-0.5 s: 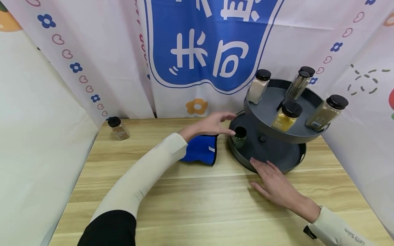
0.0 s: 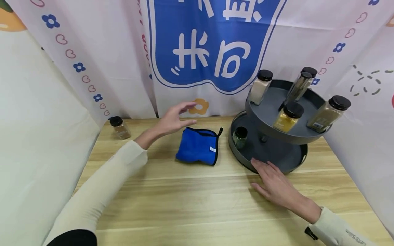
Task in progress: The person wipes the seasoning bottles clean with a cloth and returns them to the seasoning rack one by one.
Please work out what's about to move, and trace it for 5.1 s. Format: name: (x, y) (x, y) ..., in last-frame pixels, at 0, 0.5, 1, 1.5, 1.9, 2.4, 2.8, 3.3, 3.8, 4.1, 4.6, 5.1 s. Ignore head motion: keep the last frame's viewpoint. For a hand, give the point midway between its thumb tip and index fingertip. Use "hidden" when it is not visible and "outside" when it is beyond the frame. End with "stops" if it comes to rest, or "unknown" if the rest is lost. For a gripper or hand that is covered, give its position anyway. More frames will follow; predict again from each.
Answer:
brown spice jar with black lid: (120, 128) (120, 128) (120, 128) (120, 128) (120, 128) (120, 128) (122, 129) (142, 139) (169, 159) (177, 170) (180, 179) (182, 183)
left hand: (191, 114) (134, 107) (110, 121) (117, 128) (118, 126) (119, 127) (121, 130) (141, 142) (166, 161) (175, 172) (179, 181) (181, 185)

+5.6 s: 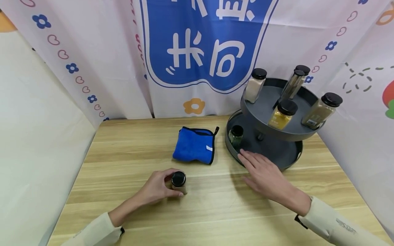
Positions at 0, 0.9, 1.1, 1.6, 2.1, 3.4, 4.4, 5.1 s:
brown spice jar with black lid: (179, 183) (179, 183) (179, 183) (179, 180) (179, 171) (189, 164) (191, 167) (190, 168)
blue cloth with black trim: (195, 145) (195, 145) (195, 145) (193, 143) (194, 142) (199, 151) (200, 156) (200, 158)
left hand: (179, 184) (180, 187) (180, 187) (179, 185) (178, 177) (174, 171) stops
right hand: (234, 167) (191, 156) (189, 156) (189, 153) (194, 144) (200, 151) (198, 159) (199, 158)

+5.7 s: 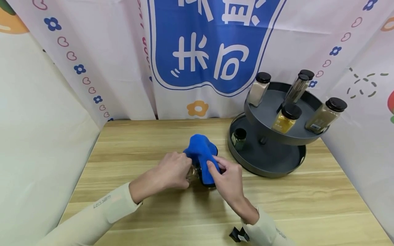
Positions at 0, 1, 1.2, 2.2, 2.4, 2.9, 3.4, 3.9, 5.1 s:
brown spice jar with black lid: (193, 170) (193, 168) (193, 166) (195, 176) (195, 177) (193, 180) (192, 180) (192, 173) (195, 164)
blue cloth with black trim: (203, 157) (206, 160) (211, 156) (217, 154) (217, 154) (217, 156) (218, 156) (214, 158) (207, 161)
left hand: (178, 177) (181, 176) (184, 176) (193, 181) (193, 182) (192, 183) (190, 182) (191, 176) (192, 167)
right hand: (202, 160) (206, 157) (211, 154) (220, 152) (220, 152) (220, 152) (220, 153) (216, 155) (204, 158)

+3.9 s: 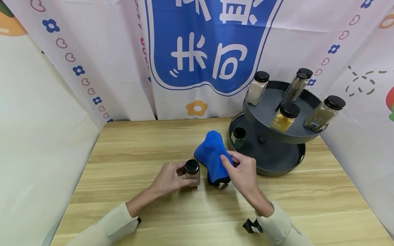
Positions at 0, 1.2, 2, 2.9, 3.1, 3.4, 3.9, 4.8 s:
brown spice jar with black lid: (192, 172) (194, 163) (194, 166) (193, 166) (194, 164) (194, 166) (194, 164) (191, 165)
blue cloth with black trim: (214, 157) (207, 161) (204, 154) (204, 153) (204, 157) (204, 155) (206, 159) (206, 168)
left hand: (191, 176) (192, 167) stops
right hand: (216, 154) (203, 158) (203, 157) (202, 157) (201, 160) (203, 157) (202, 159) (201, 163)

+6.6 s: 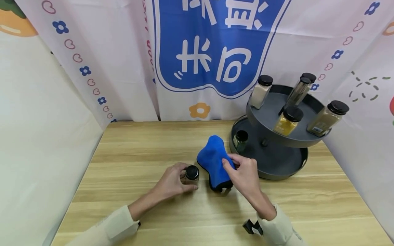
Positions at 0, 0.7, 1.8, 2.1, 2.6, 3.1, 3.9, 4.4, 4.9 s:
brown spice jar with black lid: (191, 176) (193, 177) (197, 171) (198, 170) (198, 170) (198, 170) (198, 169) stops
blue cloth with black trim: (216, 161) (216, 162) (214, 162) (211, 161) (210, 157) (210, 156) (211, 170) stops
left hand: (189, 179) (192, 179) (196, 176) (197, 174) (196, 175) (196, 175) (196, 175) (196, 171) (196, 170)
right hand: (218, 158) (218, 158) (215, 160) (211, 162) (210, 159) (209, 159) (206, 163) stops

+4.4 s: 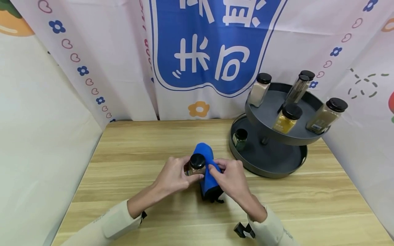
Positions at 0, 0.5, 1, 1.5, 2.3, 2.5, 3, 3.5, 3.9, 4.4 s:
blue cloth with black trim: (209, 170) (209, 171) (209, 166) (209, 159) (208, 163) (207, 170) (212, 162) (216, 160) stops
right hand: (204, 162) (205, 162) (205, 161) (207, 158) (204, 162) (203, 167) (211, 158) (217, 155) stops

